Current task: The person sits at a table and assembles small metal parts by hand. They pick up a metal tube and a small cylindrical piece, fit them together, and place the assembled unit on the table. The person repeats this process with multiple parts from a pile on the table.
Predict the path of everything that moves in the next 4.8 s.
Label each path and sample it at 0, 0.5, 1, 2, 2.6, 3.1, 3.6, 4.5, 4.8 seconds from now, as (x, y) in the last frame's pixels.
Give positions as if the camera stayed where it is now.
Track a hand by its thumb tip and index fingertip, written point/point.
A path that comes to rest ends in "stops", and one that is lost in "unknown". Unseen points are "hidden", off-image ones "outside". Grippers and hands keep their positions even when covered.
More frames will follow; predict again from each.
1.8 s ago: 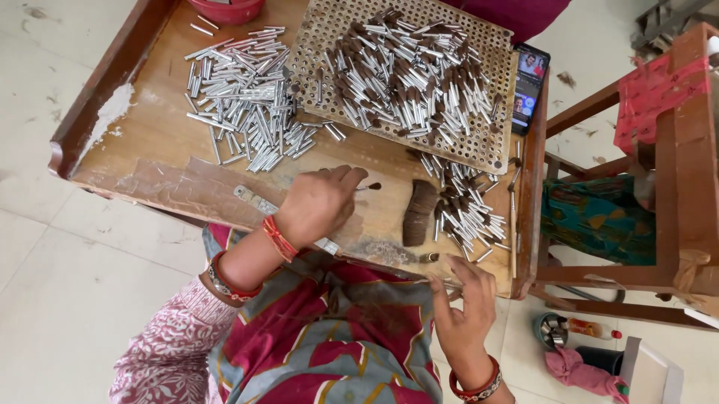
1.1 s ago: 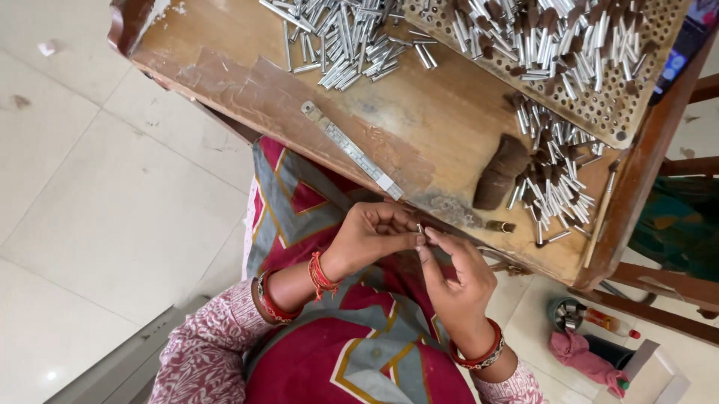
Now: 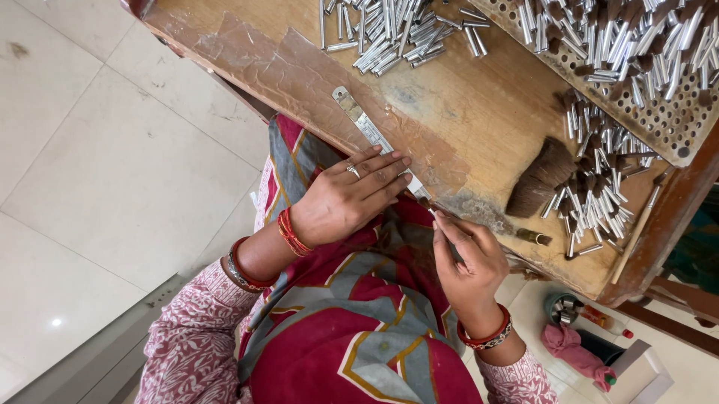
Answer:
silver tube with brown bristle tip: (431, 211) (428, 209) (428, 209) (427, 226) (431, 245) (430, 248) (430, 244) (429, 251) (420, 235)
left hand: (386, 201)/(407, 174) (384, 201)/(407, 177) (384, 202)/(406, 177) (422, 234)/(427, 222) (424, 256)/(428, 245) (420, 257)/(427, 246) (419, 254)/(430, 237) (420, 261)/(428, 246) (412, 243)/(415, 231)
right hand: (438, 226)/(441, 213) (434, 225)/(433, 212) (432, 225)/(433, 217) (435, 250)/(438, 238) (443, 239)/(442, 233) (441, 242)/(439, 238) (454, 250)/(458, 239) (446, 247)/(448, 243) (429, 253)/(448, 237)

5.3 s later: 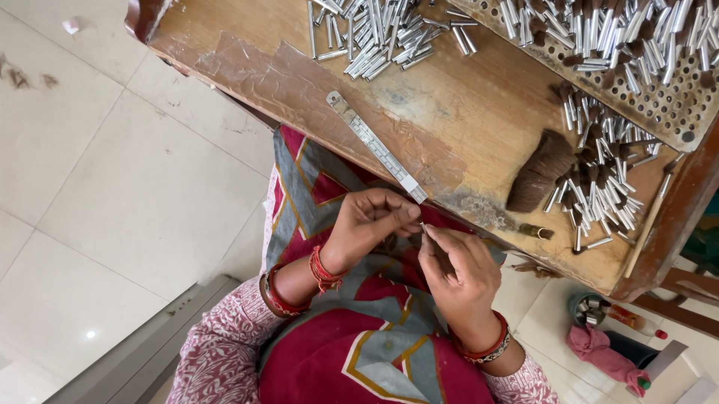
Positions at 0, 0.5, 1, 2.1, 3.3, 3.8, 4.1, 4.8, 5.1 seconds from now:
silver tube with brown bristle tip: (421, 223) (429, 207) (428, 206) (428, 220) (432, 250) (420, 230) (423, 222) (428, 208) (428, 206)
left hand: (411, 216)/(415, 213) (401, 181)/(404, 163) (402, 181)/(404, 163) (419, 233)/(421, 222) (427, 260)/(429, 249) (413, 238)/(416, 228) (415, 228)/(416, 222) (403, 178)/(401, 163) (403, 180)/(402, 163)
right hand: (427, 238)/(432, 226) (429, 220)/(432, 209) (427, 218)/(428, 207) (427, 240)/(434, 231) (441, 245)/(442, 240) (421, 250)/(434, 227) (423, 238)/(431, 227) (429, 219)/(431, 208) (428, 220)/(429, 208)

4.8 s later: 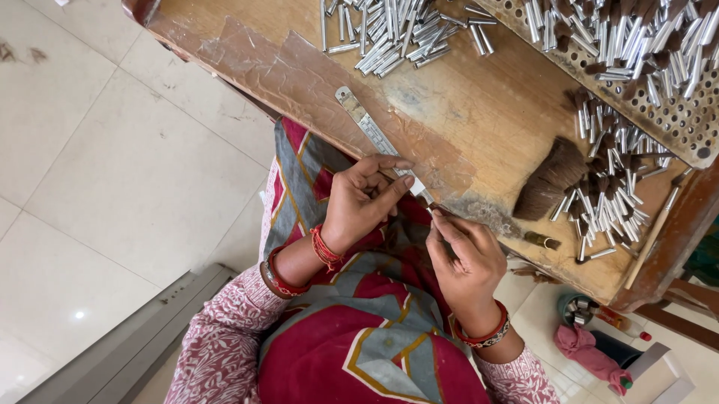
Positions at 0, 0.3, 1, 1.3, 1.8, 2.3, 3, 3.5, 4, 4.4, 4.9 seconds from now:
silver tube with brown bristle tip: (430, 210) (429, 208) (442, 209) (527, 219) outside outside stops
left hand: (409, 181)/(408, 165) (410, 183)/(409, 165) (403, 178)/(402, 162) (402, 180)/(400, 164) (403, 197)/(404, 181) (403, 205)/(403, 185) (405, 224)/(404, 206) (396, 224)/(397, 207) (397, 249)/(403, 228) (390, 242)/(393, 210) (402, 272)/(408, 254)
right hand: (434, 224)/(438, 213) (433, 225)/(436, 213) (430, 224)/(435, 215) (502, 220)/(512, 206) outside (548, 316)/(564, 308) (545, 321)/(569, 322) unknown

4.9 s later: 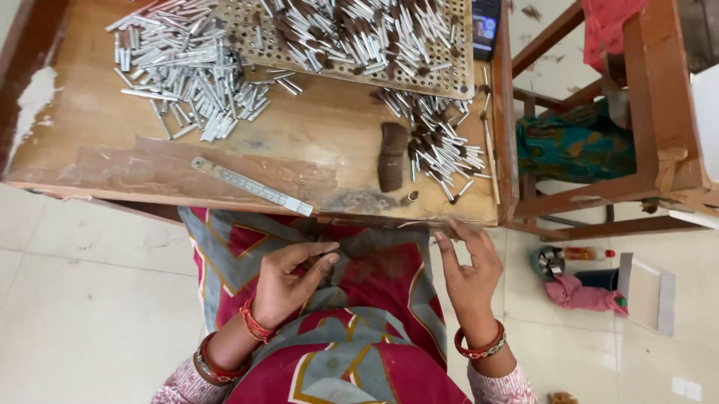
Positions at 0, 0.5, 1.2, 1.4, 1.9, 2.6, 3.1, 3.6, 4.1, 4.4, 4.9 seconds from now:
small brass cylinder cup: (410, 198) (422, 222) (389, 230) (390, 230) (393, 229) (389, 224) (386, 223) (384, 220) stops
small tuft of brown bristles: (415, 194) (426, 221) (392, 232) (393, 231) (397, 231) (393, 226) (392, 225) (385, 223) (387, 241) (386, 253) (392, 255)
left hand: (333, 256)/(333, 241) (346, 260)/(345, 249) (373, 248)/(368, 221) (378, 243)/(370, 215) (389, 242)/(380, 213) (392, 241)/(380, 214) (382, 236)/(378, 221) (380, 238)/(376, 224) (373, 247)/(376, 239) (374, 249)/(386, 257) (376, 256)/(381, 260)
right hand: (439, 236)/(450, 218) (412, 228)/(421, 215) (386, 235)/(389, 221) (386, 238)/(388, 221) (394, 239)/(391, 219) (398, 242)/(394, 222) (393, 244)/(394, 218) (386, 231)/(386, 219) (399, 242)/(398, 234) (396, 254)/(394, 246) (408, 254)/(404, 246)

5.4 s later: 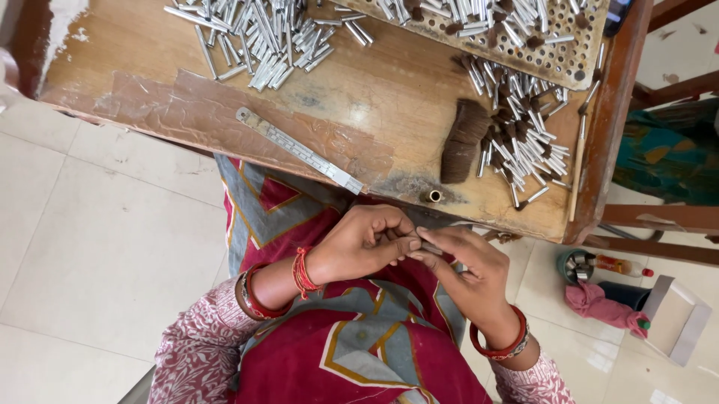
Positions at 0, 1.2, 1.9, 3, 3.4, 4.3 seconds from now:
small tuft of brown bristles: (430, 247) hidden (431, 227) (434, 246) (436, 234) (442, 241)
silver metal tube: hidden hidden (424, 213) (429, 243) (427, 229) (428, 231)
left hand: (415, 242)/(412, 244) (288, 77)/(275, 62) (414, 221)/(430, 204) (417, 228)/(420, 228) (413, 218)/(415, 215) (414, 227)/(416, 219)
right hand: (420, 255)/(423, 228) (438, 247)/(442, 235) (442, 241)/(444, 232) (438, 244)/(443, 237) (436, 240)/(439, 222) (434, 253)/(447, 222)

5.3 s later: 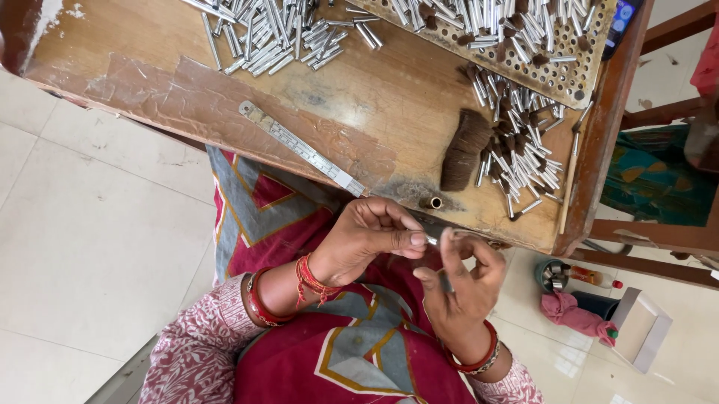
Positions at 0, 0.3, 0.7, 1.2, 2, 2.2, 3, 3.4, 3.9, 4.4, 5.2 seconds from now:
small tuft of brown bristles: (440, 244) (443, 242) (441, 241) (419, 205) hidden hidden (445, 218) (440, 222) (441, 223) (396, 217) (365, 194)
silver metal tube: (430, 240) (428, 238) (427, 231) (404, 187) (424, 198) (428, 202) (439, 223) (435, 227) (434, 228) (402, 222) (372, 200)
thin wooden stick: (568, 185) (568, 185) (568, 185) (578, 157) (455, 234) (453, 237) (569, 168) stops
left hand: (410, 235)/(413, 228) (409, 233)/(410, 226) (416, 236)/(424, 224) (396, 189)/(405, 181) (415, 198)/(416, 189) (420, 204)/(421, 194) (432, 235)/(432, 218) (432, 240)/(429, 228) (427, 242)/(427, 223) (357, 232)/(364, 218) (322, 200)/(338, 175)
right hand: (417, 267)/(448, 234) (426, 265)/(463, 232) (449, 243)/(465, 224) (580, 182)/(590, 173) (460, 251)/(458, 225) (457, 251)/(455, 225) (452, 231)/(453, 215) (443, 233)/(446, 223) (437, 236)/(441, 224) (406, 232)/(407, 217) (380, 213)/(376, 196)

